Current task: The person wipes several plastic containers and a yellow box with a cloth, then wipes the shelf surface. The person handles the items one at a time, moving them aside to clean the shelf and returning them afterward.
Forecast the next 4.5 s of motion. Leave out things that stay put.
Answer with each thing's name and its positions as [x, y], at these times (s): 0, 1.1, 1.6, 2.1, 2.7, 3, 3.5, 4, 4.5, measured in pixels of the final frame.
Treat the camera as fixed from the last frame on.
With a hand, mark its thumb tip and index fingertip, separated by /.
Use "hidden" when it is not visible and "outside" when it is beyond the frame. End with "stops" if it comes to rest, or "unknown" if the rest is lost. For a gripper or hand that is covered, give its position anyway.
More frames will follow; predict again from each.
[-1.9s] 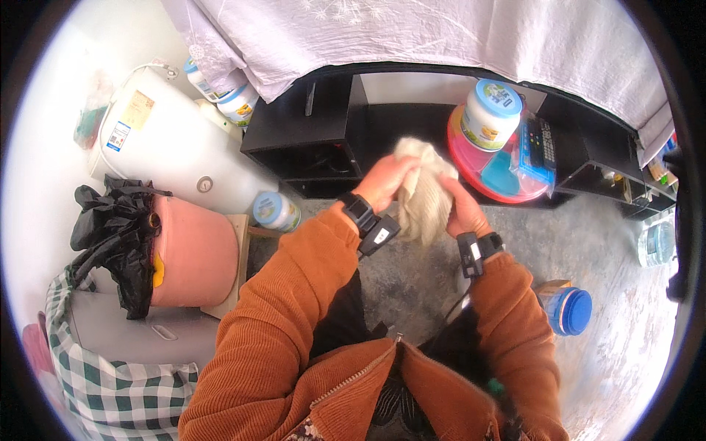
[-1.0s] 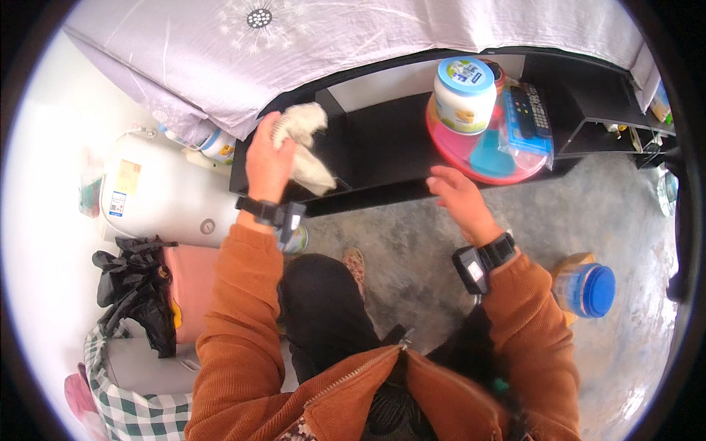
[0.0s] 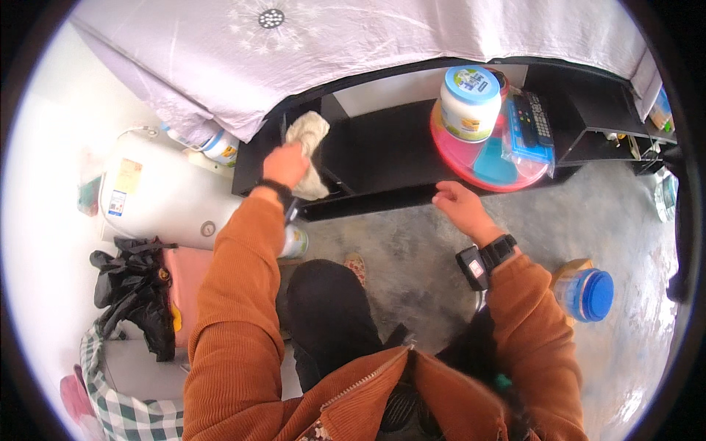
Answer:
beige cleaning cloth: [309, 149] [278, 198] [309, 212] [430, 225] [418, 225] [438, 239] [474, 183] [478, 133] [476, 136]
left hand: [302, 158]/[296, 152] [261, 192]/[240, 184] [293, 188]/[298, 173] [422, 188]/[426, 189] [380, 215]/[371, 215] [373, 209]/[366, 200] [402, 184]/[393, 177] [429, 192]/[420, 183] [433, 177]/[427, 178]
right hand: [434, 199]/[439, 186] [430, 214]/[432, 196] [434, 219]/[433, 208] [427, 210]/[421, 189] [436, 226]/[435, 220] [443, 234]/[445, 225] [485, 161]/[497, 156] [456, 99]/[494, 72] [459, 108]/[486, 73]

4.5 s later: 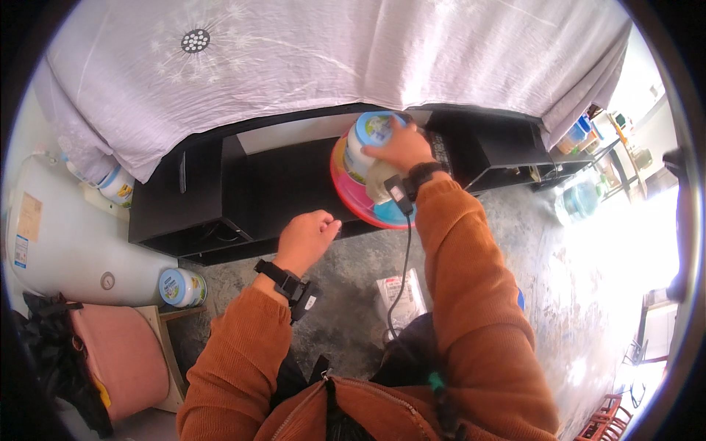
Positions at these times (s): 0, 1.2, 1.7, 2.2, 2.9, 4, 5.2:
beige cleaning cloth: [379, 180] [386, 237] [389, 267] [417, 239] [345, 193] [406, 178] [417, 189]
white canister with light blue lid: [372, 146] [374, 183] [363, 200] [348, 183] [340, 218] [338, 200] [361, 228]
left hand: [338, 225]/[331, 224] [315, 174]/[338, 176] [300, 179]/[345, 175] [289, 184]/[334, 174] [302, 190]/[340, 182] [292, 191]/[336, 179] [300, 203]/[336, 209]
right hand: [366, 153]/[396, 117] [380, 211]/[424, 165] [373, 252]/[416, 164] [436, 203]/[453, 159] [366, 222]/[386, 170] [412, 201]/[409, 178] [421, 192]/[400, 182]

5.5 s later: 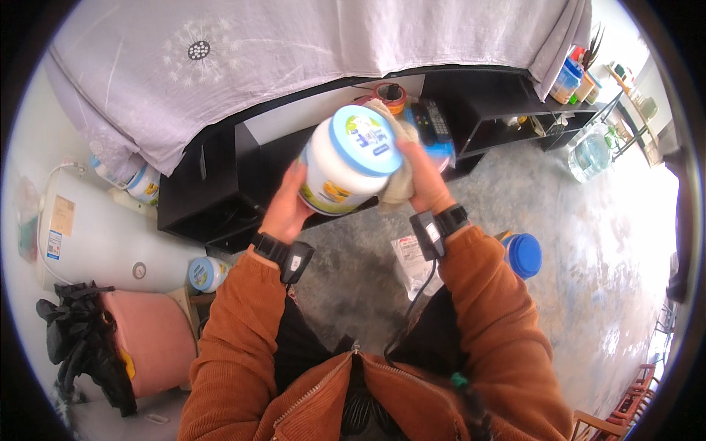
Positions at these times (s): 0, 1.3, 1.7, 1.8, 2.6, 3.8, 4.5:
beige cleaning cloth: [400, 174] [377, 249] [364, 242] [362, 241] [375, 238] [513, 207] [519, 196]
white canister with light blue lid: [349, 161] [340, 243] [339, 263] [342, 263] [334, 264] stops
white plastic mailer bag: [417, 266] [417, 266] [417, 266] [417, 266] [417, 266] [417, 266] [432, 262]
left hand: [293, 164]/[318, 161] [305, 218]/[325, 227] [310, 238]/[334, 249] [314, 245]/[336, 250] [304, 215]/[308, 223] [393, 241]/[374, 223] [406, 257]/[400, 254]
right hand: [397, 139]/[386, 136] [357, 226]/[364, 222] [350, 250]/[364, 243] [352, 255]/[365, 242] [371, 237]/[377, 228] [536, 182]/[524, 178] [547, 174]/[536, 170]

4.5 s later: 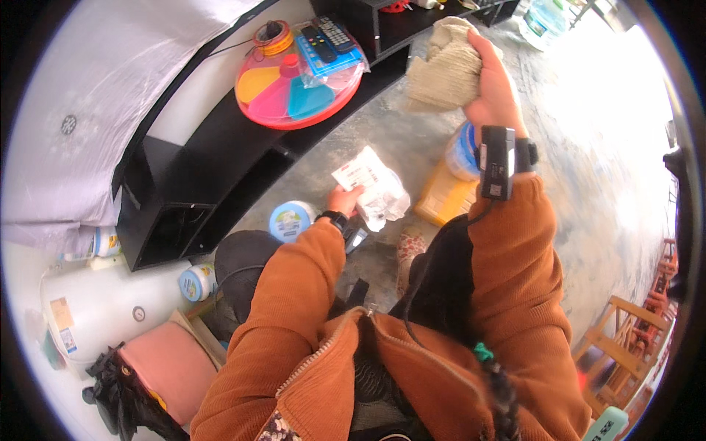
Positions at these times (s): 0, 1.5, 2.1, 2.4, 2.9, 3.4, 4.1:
beige cleaning cloth: [447, 73] [363, 113] [284, 171] [214, 144] [216, 152] [223, 196] [323, 166]
white plastic mailer bag: [373, 186] [192, 152] [90, 204] [95, 222] [95, 233] [88, 214] [145, 166]
left hand: [363, 185]/[358, 183] [206, 163]/[213, 163] [110, 229]/[122, 217] [110, 251]/[117, 236] [107, 252]/[116, 239] [107, 235]/[119, 223] [176, 173]/[202, 176]
right hand: [471, 34]/[457, 36] [359, 76]/[352, 90] [268, 148]/[275, 154] [197, 140]/[204, 130] [216, 172]/[207, 167] [235, 192]/[225, 187] [324, 163]/[324, 155]

